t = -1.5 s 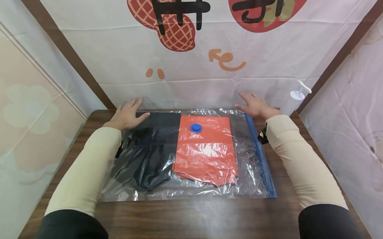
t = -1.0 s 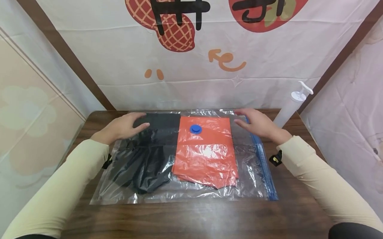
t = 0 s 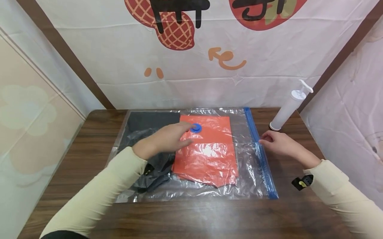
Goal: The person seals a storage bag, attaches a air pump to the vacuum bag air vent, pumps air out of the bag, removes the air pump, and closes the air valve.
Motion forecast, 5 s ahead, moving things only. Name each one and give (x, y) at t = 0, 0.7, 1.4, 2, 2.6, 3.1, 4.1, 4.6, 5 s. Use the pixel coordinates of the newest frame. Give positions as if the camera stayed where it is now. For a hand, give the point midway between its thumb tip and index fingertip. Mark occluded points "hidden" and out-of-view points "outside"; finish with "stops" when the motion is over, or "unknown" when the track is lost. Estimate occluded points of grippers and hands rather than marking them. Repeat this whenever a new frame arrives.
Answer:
left hand: (187, 135) (234, 166) unknown
right hand: (253, 140) (255, 140) (252, 137) (251, 138) (252, 136) (250, 142) (245, 146) (239, 140) (238, 138)

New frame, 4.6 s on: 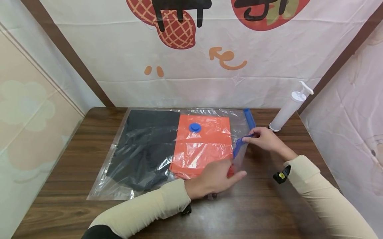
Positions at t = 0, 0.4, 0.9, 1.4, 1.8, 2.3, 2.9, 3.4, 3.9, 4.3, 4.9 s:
left hand: (233, 172) (214, 154) (204, 149) (204, 148) (202, 145) stops
right hand: (238, 141) (238, 139) (228, 133) (212, 140) (212, 142) (209, 142) stops

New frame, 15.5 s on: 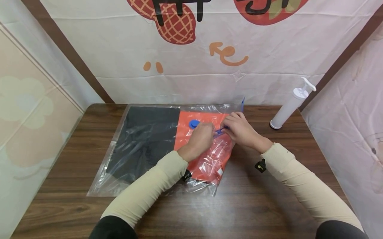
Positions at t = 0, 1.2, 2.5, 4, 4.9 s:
left hand: (207, 133) (205, 135) (212, 130) stops
right hand: (214, 130) (219, 127) stops

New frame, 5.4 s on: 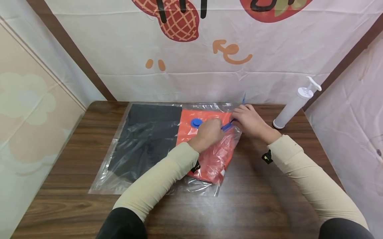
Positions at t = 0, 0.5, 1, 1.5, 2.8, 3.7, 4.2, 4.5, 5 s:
left hand: (213, 131) (217, 126) (217, 126) (217, 126) (218, 125) (217, 124) (222, 120) stops
right hand: (224, 122) (224, 121) (223, 122) (222, 123) (226, 119) (228, 115) stops

